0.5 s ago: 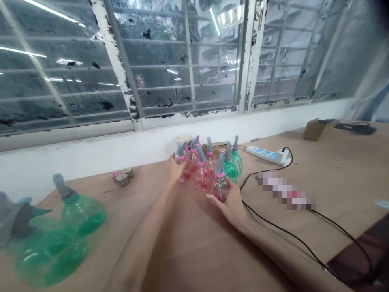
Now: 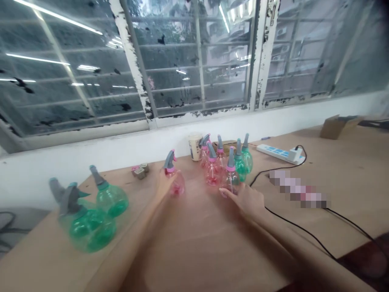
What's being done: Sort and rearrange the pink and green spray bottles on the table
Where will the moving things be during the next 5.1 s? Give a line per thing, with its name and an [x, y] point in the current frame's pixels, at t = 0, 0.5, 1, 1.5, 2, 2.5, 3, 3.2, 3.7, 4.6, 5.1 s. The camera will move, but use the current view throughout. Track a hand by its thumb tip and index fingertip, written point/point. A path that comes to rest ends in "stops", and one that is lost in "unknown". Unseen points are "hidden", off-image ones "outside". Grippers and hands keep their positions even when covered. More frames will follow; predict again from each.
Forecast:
pink spray bottle: [175, 179] [176, 194] [176, 193] [176, 195] [176, 195] [177, 197] stops
left hand: [178, 170]/[172, 169] [178, 178]/[175, 170] [177, 178]/[179, 166] [179, 173]/[178, 161] [180, 174]/[181, 164] [181, 170]/[180, 175] [184, 172]/[180, 164] [184, 173]/[180, 163] [185, 173]/[180, 164] [186, 173]/[185, 170] [186, 173]/[183, 164]
right hand: [224, 189]/[239, 190] [200, 209]/[204, 211] [194, 203]/[195, 202] [195, 204]/[196, 203] [196, 204]/[196, 203] [196, 204]/[196, 203] [196, 205]/[196, 203] [196, 205]/[196, 204] [197, 203]/[197, 203] [198, 198]/[199, 201] [197, 199]/[198, 202]

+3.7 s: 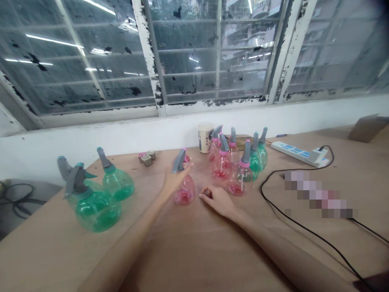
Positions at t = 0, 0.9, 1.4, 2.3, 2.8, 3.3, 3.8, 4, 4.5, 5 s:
left hand: [192, 163]/[189, 153] [194, 163]/[193, 160] [194, 164]/[191, 154] [194, 162]/[191, 162] [194, 162]/[191, 153] [194, 163]/[193, 156] [195, 162]/[193, 163] [196, 163]/[193, 154] [195, 165]/[192, 154] [196, 164]/[194, 162]

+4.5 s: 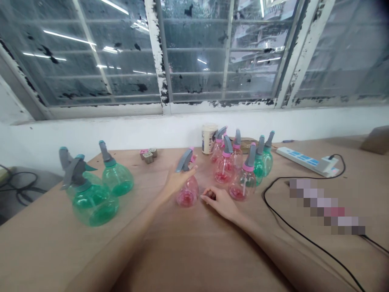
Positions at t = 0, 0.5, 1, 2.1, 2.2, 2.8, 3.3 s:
pink spray bottle: [187, 187] [187, 188] [187, 187] [187, 188] [188, 187] [189, 186] [194, 183]
left hand: [196, 165]/[194, 153] [198, 164]/[195, 162] [197, 163]/[194, 158] [197, 163]/[194, 159] [198, 163]/[195, 156] [189, 164]/[182, 153] [194, 185]/[187, 171]
right hand: [203, 197]/[203, 198] [203, 196]/[204, 198] [203, 197]/[204, 198] [203, 197]/[203, 196] [202, 199]/[203, 192] [194, 208]/[202, 187] [217, 200]/[220, 197]

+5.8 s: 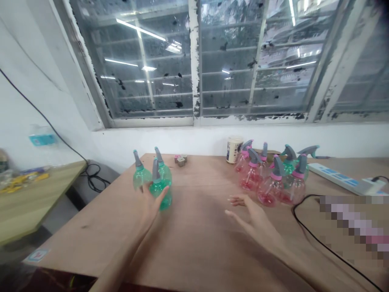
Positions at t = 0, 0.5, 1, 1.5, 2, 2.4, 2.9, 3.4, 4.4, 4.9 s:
green spray bottle: [160, 193] [225, 196] [241, 204] [231, 197] [219, 199] [217, 200] [220, 199] stops
right hand: [230, 210]/[232, 199] [214, 190]/[222, 170] [233, 184]/[232, 171] [230, 182]/[229, 172] [217, 205]/[217, 184] [216, 215]/[217, 189] [228, 212]/[228, 193] [229, 210]/[227, 194] [229, 215]/[228, 195] [229, 215]/[228, 194]

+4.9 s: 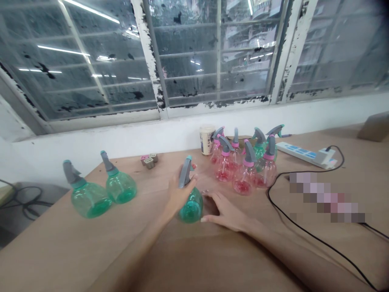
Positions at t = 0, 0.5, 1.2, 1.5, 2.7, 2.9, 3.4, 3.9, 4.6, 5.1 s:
left hand: [196, 175]/[195, 167] [195, 175]/[195, 167] [194, 174]/[193, 176] [195, 174]/[193, 167] [193, 174]/[190, 176] [195, 172]/[193, 166] [195, 172]/[192, 164] stops
right hand: [203, 222]/[202, 195] [202, 225]/[203, 195] stops

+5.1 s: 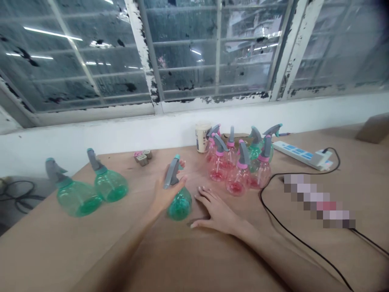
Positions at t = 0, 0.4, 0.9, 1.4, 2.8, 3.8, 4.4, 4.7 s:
green spray bottle: [179, 200] [180, 198] [179, 198] [177, 198] [180, 195] [178, 157] stops
left hand: [187, 176]/[183, 164] [187, 175]/[183, 162] [185, 174]/[181, 170] [183, 174]/[180, 164] [181, 173]/[179, 163] [178, 139]/[170, 137] [165, 173]/[154, 163] [122, 191]/[115, 184]

